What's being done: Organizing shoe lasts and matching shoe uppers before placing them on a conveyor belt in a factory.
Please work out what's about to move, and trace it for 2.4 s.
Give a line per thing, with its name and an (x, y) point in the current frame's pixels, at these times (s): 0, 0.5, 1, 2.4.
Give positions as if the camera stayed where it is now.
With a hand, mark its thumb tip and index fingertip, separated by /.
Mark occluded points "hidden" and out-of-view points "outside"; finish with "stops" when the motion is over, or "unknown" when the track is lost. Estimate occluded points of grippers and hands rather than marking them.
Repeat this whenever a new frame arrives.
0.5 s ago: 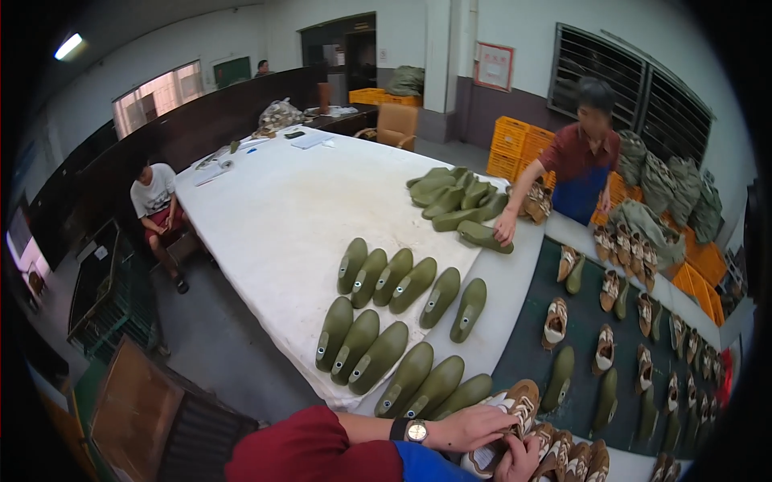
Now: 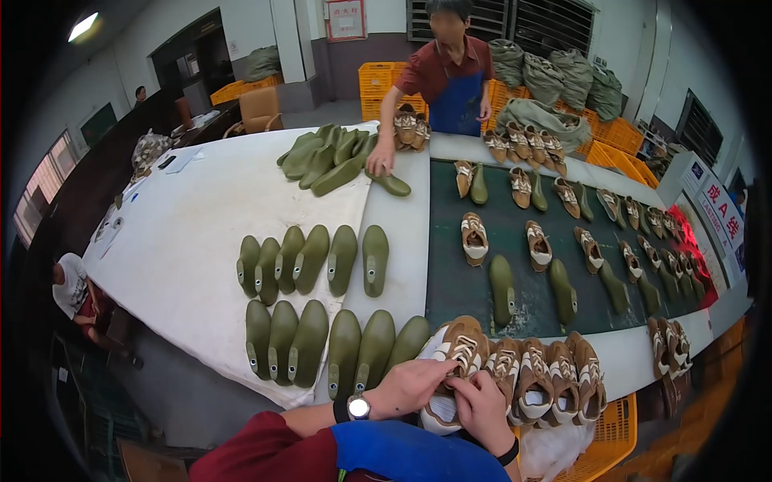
brown and white shoe upper: (455, 368) (479, 357) (437, 312) (429, 256)
left hand: (442, 379)/(453, 364) (451, 416)/(469, 373) (424, 369)/(415, 339) (427, 266)/(420, 259)
right hand: (457, 395)/(451, 383) (492, 374)/(491, 364) (481, 437)/(477, 421) outside

